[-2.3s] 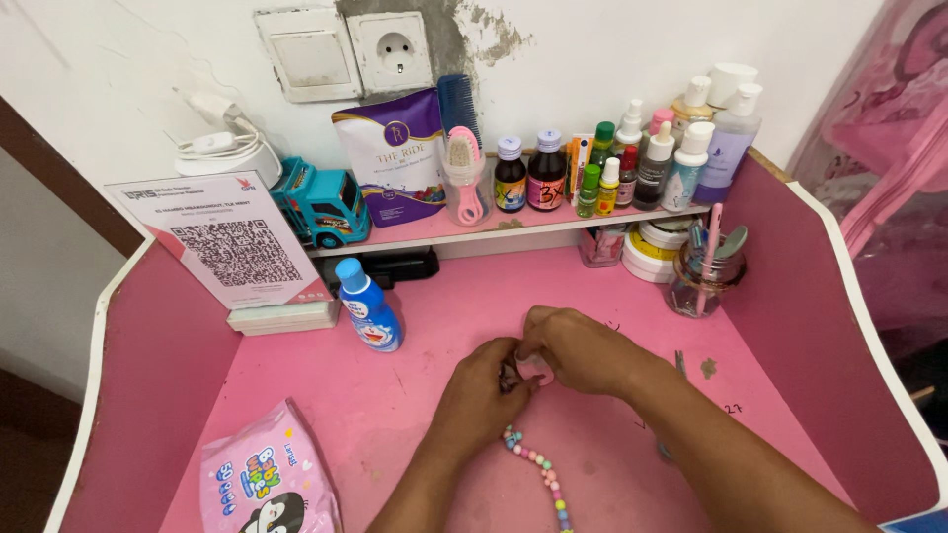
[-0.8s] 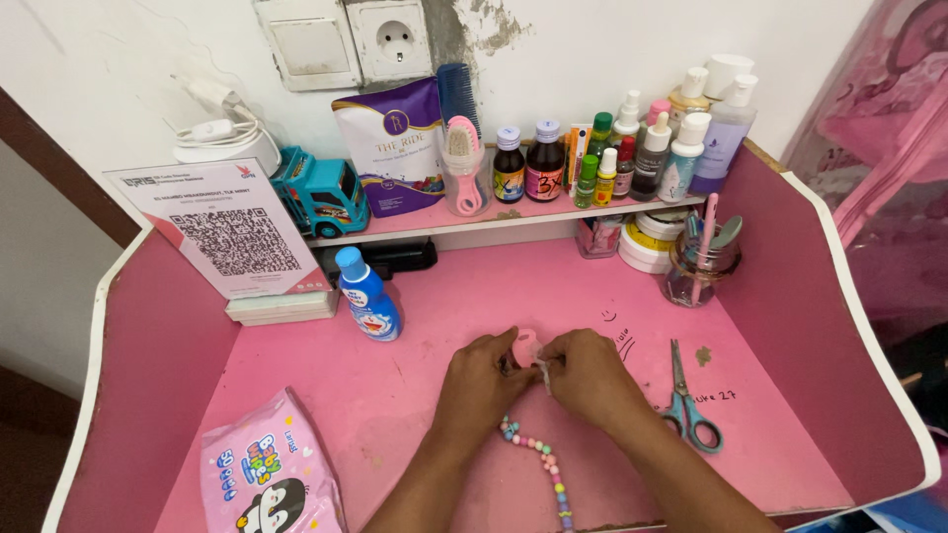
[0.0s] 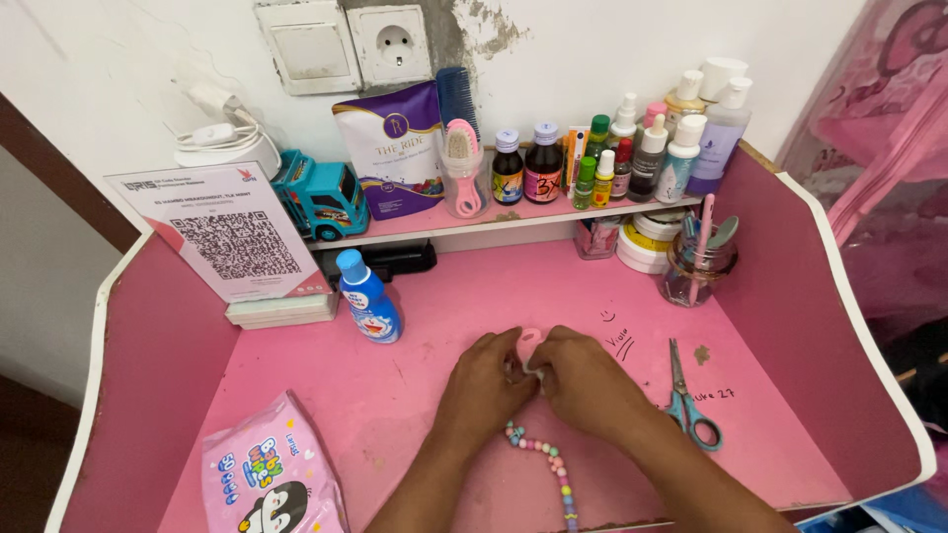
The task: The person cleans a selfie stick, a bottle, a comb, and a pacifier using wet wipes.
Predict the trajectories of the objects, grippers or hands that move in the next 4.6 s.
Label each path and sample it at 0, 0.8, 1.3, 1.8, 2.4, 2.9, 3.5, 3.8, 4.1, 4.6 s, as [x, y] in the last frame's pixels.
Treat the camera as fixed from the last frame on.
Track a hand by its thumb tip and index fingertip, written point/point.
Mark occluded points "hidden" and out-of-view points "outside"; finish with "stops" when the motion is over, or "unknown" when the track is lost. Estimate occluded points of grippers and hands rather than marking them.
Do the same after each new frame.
pink pacifier with beaded chain: [527, 346] [508, 329] [535, 330] [548, 337] [548, 339] [547, 342] [545, 337] [553, 350] [557, 352] [554, 337]
small white wet wipe: [535, 373] [567, 336] [572, 329] [586, 329] [578, 329] [560, 327] [551, 327] [563, 340] [566, 342] [581, 329]
left hand: [532, 379]/[524, 334] [495, 327]/[507, 326] [532, 330]/[540, 313] [546, 335]/[560, 334] [547, 336]/[561, 338] [553, 358]/[564, 346] [548, 356]/[556, 346] [551, 360]/[557, 346] [554, 362]/[560, 349] [548, 340]/[555, 327]
right hand: [547, 369]/[529, 368] [562, 343]/[559, 337] [565, 329]/[557, 316] [578, 329]/[576, 322] [574, 333]/[571, 324] [557, 328]/[553, 313] [554, 337]/[543, 321] [562, 343]/[556, 331] [564, 345]/[559, 335] [585, 333]/[580, 320]

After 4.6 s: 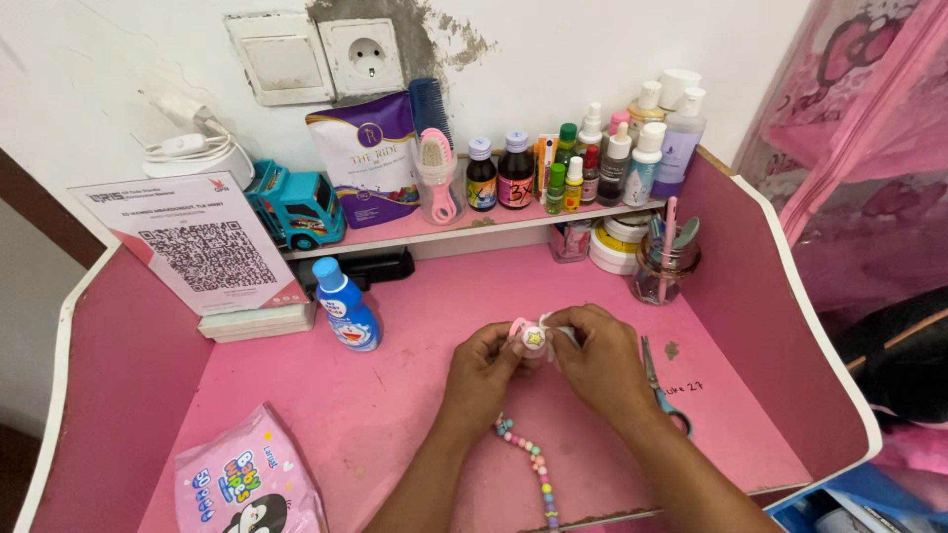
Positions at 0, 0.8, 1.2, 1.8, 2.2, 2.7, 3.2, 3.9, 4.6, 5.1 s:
pink pacifier with beaded chain: [529, 339] [528, 346] [517, 337] [519, 337] [523, 338] [525, 328] [533, 349] [533, 347] [538, 353] [538, 362]
small white wet wipe: [554, 330] [550, 324] [541, 340] [539, 347] [541, 342] [517, 353] [544, 331] [550, 328] [547, 341] [543, 355]
left hand: [522, 342]/[529, 329] [523, 339]/[522, 336] [510, 337]/[513, 326] [511, 340]/[510, 333] [517, 342]/[527, 327] [521, 358]/[529, 322] [531, 356]/[539, 326] stops
right hand: [557, 334]/[553, 321] [547, 336]/[545, 315] [545, 351]/[537, 339] [544, 360]/[533, 349] [543, 341]/[540, 329] [532, 345]/[523, 335] [552, 323]/[545, 314] [541, 332]/[543, 319] [553, 346]/[549, 336] [556, 363]/[546, 351]

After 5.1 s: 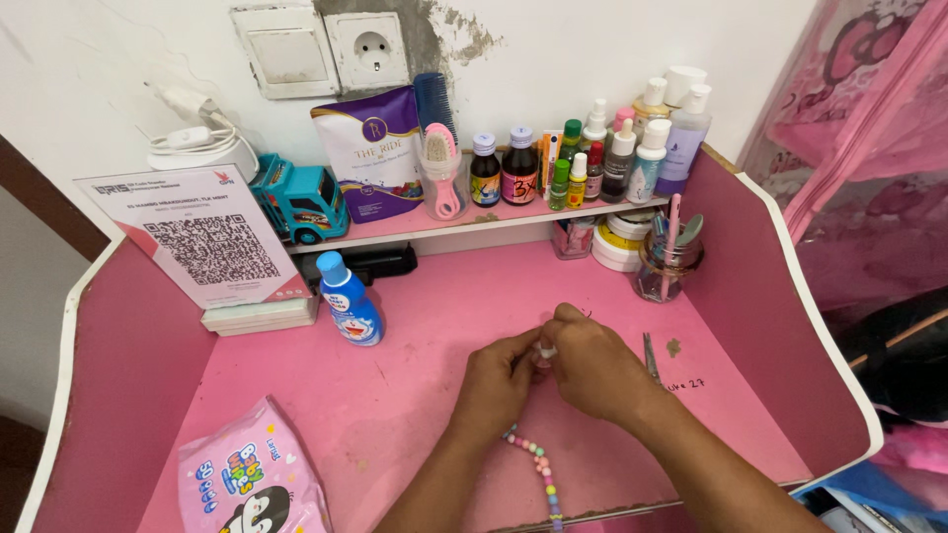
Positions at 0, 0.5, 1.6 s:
pink pacifier with beaded chain: [542, 358] [536, 332] [493, 313]
small white wet wipe: [547, 351] [580, 319] [491, 366]
left hand: [534, 354]/[545, 329] [522, 341]/[516, 310] [488, 341]/[485, 296]
right hand: [560, 359]/[550, 347] [579, 327]/[580, 308] [502, 401]/[487, 383]

